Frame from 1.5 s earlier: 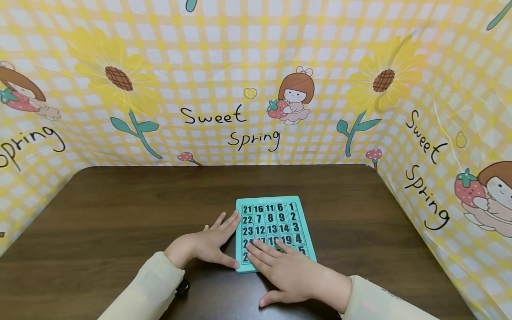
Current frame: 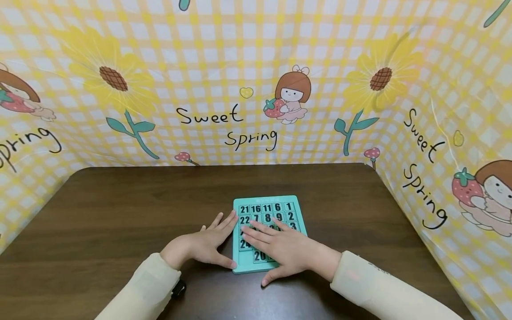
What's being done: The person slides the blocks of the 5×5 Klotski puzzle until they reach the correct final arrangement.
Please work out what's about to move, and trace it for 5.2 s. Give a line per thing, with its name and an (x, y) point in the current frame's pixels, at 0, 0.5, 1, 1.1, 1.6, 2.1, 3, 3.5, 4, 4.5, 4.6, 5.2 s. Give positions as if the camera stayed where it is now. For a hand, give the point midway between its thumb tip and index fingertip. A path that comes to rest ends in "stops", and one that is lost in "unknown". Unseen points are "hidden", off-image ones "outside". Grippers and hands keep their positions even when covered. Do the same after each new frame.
number 24 tile: (246, 244) (246, 250) (246, 257) stops
number 23 tile: (244, 232) (244, 232) (244, 232) (244, 232) (244, 232) (245, 237) (245, 244) stops
number 22 tile: (245, 220) (245, 220) (245, 220) (245, 220) (245, 220) (245, 220) (245, 220) (245, 220) (245, 225) (245, 231) stops

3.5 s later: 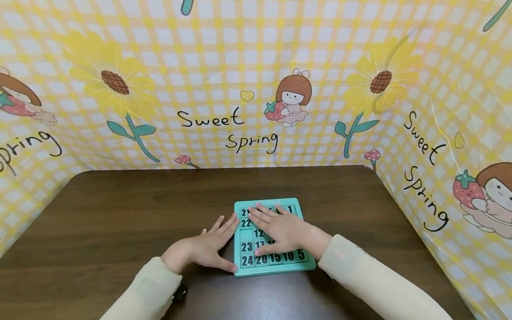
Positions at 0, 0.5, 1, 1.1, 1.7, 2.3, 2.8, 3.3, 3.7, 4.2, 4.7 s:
number 22 tile: (246, 223) (246, 228) (246, 234) stops
number 21 tile: (246, 212) (246, 212) (246, 212) (246, 212) (246, 212) hidden hidden (246, 223) stops
number 16 tile: (257, 212) (257, 212) (257, 212) (257, 212) hidden hidden hidden hidden hidden hidden (245, 213)

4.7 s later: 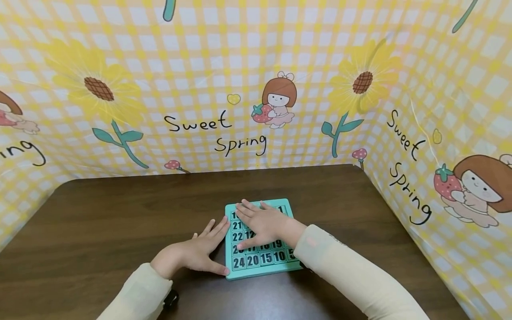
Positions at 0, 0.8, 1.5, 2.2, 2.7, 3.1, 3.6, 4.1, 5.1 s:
number 11 tile: hidden (258, 212) (248, 214) stops
number 1 tile: (281, 209) hidden hidden hidden hidden hidden hidden (276, 211) (270, 211)
right hand: (228, 226) (249, 218) (240, 224) unknown

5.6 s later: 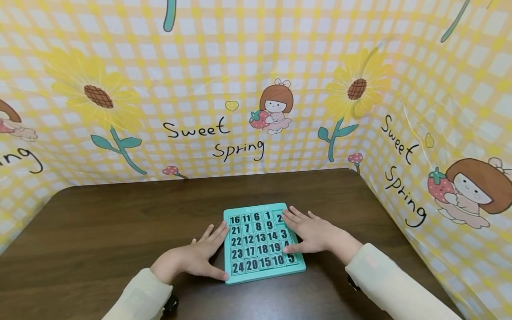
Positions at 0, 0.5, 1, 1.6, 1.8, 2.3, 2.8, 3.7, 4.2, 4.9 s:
number 3 tile: (283, 235) (283, 235) (284, 234) (282, 227) (281, 225) stops
number 4 tile: (286, 245) (286, 245) (286, 245) (286, 245) (286, 245) (286, 245) (287, 244) (283, 234) stops

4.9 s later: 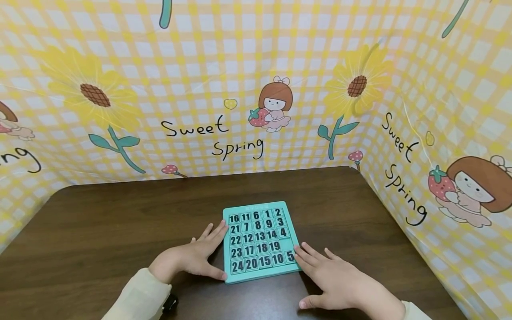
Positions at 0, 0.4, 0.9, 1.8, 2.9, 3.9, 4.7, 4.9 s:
number 5 tile: (290, 257) (289, 251) (288, 248) (286, 243) stops

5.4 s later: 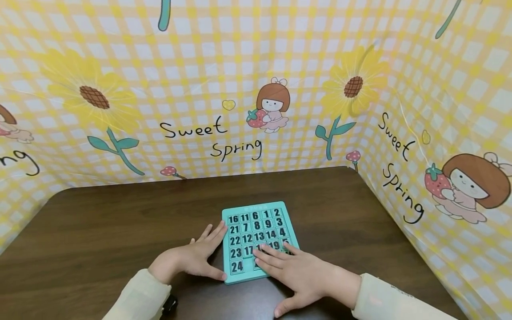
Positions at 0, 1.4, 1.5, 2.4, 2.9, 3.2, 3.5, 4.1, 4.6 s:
number 24 tile: (237, 266) (237, 267) (238, 267) (251, 264) stops
number 23 tile: (236, 252) (236, 252) (236, 252) (236, 252) (235, 253) (235, 258) (236, 261) (237, 266) (237, 266)
right hand: (254, 282) (236, 289) (237, 288) (246, 274) (233, 267) (231, 269) unknown

